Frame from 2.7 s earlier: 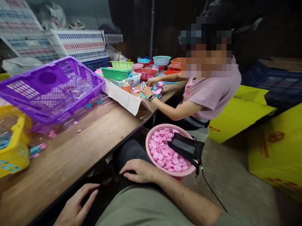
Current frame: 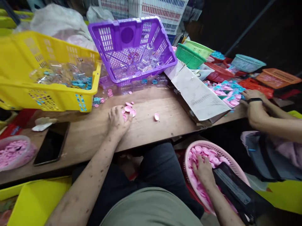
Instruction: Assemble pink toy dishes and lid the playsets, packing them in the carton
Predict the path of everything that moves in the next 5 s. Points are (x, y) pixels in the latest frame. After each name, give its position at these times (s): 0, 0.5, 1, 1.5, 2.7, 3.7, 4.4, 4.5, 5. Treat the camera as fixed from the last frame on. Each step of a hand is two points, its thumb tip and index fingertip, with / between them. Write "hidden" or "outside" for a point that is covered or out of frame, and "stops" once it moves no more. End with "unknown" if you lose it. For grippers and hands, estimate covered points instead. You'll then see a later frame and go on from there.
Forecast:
first handful of pink toy dishes: (127, 112) (130, 111) (121, 116) (116, 121) (116, 121) hidden hidden hidden hidden
second handful of pink toy dishes: (200, 161) (213, 166) (144, 120) (122, 120) (130, 119) hidden hidden hidden hidden
pink oval toy dish: hidden hidden hidden hidden (134, 115) (130, 123) (130, 126) stops
tiny pink plastic peg: hidden hidden hidden hidden (34, 125) (124, 120) (124, 124) stops
left hand: (131, 114)/(125, 107) (133, 115)/(134, 113) (119, 117)/(120, 113) outside (51, 124)/(45, 122) (124, 121)/(125, 119) (125, 125)/(126, 124) stops
right hand: (192, 160)/(193, 156) (207, 165)/(206, 158) (145, 126)/(141, 118) (126, 125)/(120, 119) (133, 115)/(130, 109) (128, 129)/(130, 127) (127, 134)/(127, 130) (127, 134)/(128, 130) (128, 134)/(130, 131)

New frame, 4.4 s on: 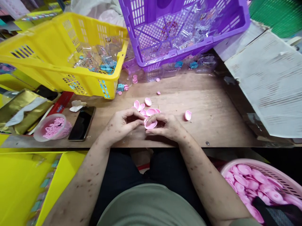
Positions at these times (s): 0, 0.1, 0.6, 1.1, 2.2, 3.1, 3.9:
pink oval toy dish: (151, 123) (151, 123) (152, 123) (147, 123) (116, 127) stops
pink oval toy dish: hidden hidden hidden hidden (140, 115) (147, 114) (142, 124)
tiny pink plastic peg: (144, 120) (144, 120) (145, 121) (142, 123) (112, 125) stops
left hand: (145, 123)/(145, 121) (145, 123)/(145, 121) (146, 124)/(145, 122) (138, 125)/(138, 122) (50, 131)/(55, 128) (55, 129)/(57, 128) (126, 127)/(128, 128)
right hand: (144, 134)/(146, 127) (145, 134)/(147, 128) (146, 135)/(149, 131) (148, 129)/(147, 117) (145, 121)/(144, 119) (146, 119)/(148, 118) (140, 132)/(143, 131)

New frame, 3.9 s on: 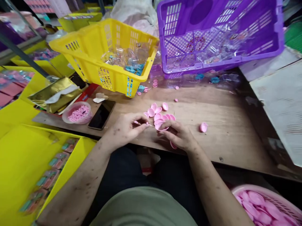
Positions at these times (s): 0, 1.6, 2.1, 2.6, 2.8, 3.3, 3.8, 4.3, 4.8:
pink oval toy dish: (161, 126) (148, 122) (145, 123) stops
pink oval toy dish: (173, 144) (173, 144) (169, 135) (153, 126) (155, 130) (151, 135) (147, 139) (150, 144) (150, 145)
tiny pink plastic peg: hidden hidden hidden hidden hidden hidden (130, 130) (146, 139) (145, 141)
left hand: (146, 125)/(147, 126) (141, 121)/(141, 124) (73, 114)/(75, 115) (75, 117)/(74, 116) (73, 113)/(73, 113) (71, 111)/(74, 110) (133, 134)/(131, 128) (148, 140)/(146, 135) (150, 141)/(146, 139)
right hand: (158, 131)/(159, 132) (163, 142)/(166, 134) (161, 137)/(164, 129) (152, 130)/(153, 121) (152, 134)/(153, 128) (152, 138)/(152, 137) (147, 142)/(144, 140) (147, 149)/(147, 149) (147, 150)/(147, 149)

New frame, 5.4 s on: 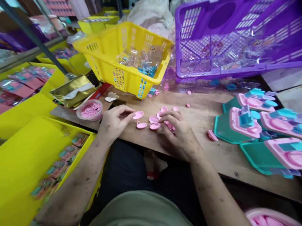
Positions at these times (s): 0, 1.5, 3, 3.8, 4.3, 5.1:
pink oval toy dish: hidden (157, 144) (165, 168) (149, 134) stops
pink oval toy dish: hidden hidden hidden (174, 123) (175, 129) (168, 145)
tiny pink plastic peg: hidden (135, 138) (159, 164) hidden hidden hidden
left hand: (138, 116)/(137, 115) (137, 136)/(133, 130) (163, 166)/(158, 168) (97, 106)/(100, 103) (89, 107)/(91, 107) (89, 112)/(92, 112)
right hand: (161, 126)/(156, 125) (161, 145)/(157, 148) (163, 172)/(159, 174) (172, 126)/(172, 125) (177, 137)/(175, 138) (163, 152)/(164, 151)

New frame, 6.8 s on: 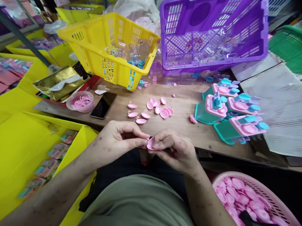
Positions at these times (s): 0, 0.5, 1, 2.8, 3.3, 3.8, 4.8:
pink oval toy dish: (152, 144) (120, 115) (137, 112) stops
pink oval toy dish: hidden hidden hidden (165, 118) (175, 123) (170, 126) (156, 128)
tiny pink plastic peg: hidden hidden hidden hidden (80, 95) (81, 85) (147, 125)
left hand: (149, 142)/(148, 141) (119, 116)/(121, 116) (82, 99)/(85, 98) unknown
right hand: (149, 152)/(153, 152) (162, 119)/(162, 115) (161, 119)/(162, 119) (166, 120)/(165, 121) (166, 121)/(167, 119) (163, 127)/(165, 121) (153, 134)/(153, 133)

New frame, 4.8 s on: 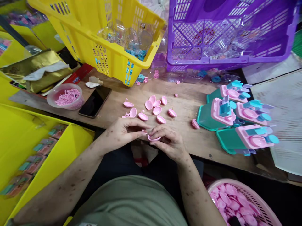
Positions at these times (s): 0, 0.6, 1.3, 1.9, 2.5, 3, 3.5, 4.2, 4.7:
pink oval toy dish: (154, 137) (151, 140) (152, 140) (123, 113) (127, 113) (127, 113) hidden hidden hidden
pink oval toy dish: (161, 119) (161, 119) (161, 119) (159, 119) (158, 120) (157, 124) (158, 126) (158, 125) (156, 128)
tiny pink plastic peg: (143, 131) (145, 138) (148, 137) hidden hidden hidden hidden hidden hidden
tiny pink plastic peg: hidden hidden hidden hidden hidden (120, 100) (150, 118) (153, 107) (155, 116)
left hand: (147, 134)/(149, 130) (145, 138)/(146, 139) (149, 140)/(150, 141) (119, 114)/(122, 111) (66, 96)/(65, 97) (122, 101)/(120, 98) (154, 121)/(150, 117) (153, 110)/(154, 107) (155, 120)/(156, 115)
right hand: (150, 144)/(150, 142) (149, 148)/(149, 146) (149, 149)/(148, 141) (157, 122)/(157, 121) (158, 125)/(156, 122) (157, 127)/(155, 127) (158, 129)/(155, 129) (156, 127)/(156, 127) (154, 131)/(154, 132)

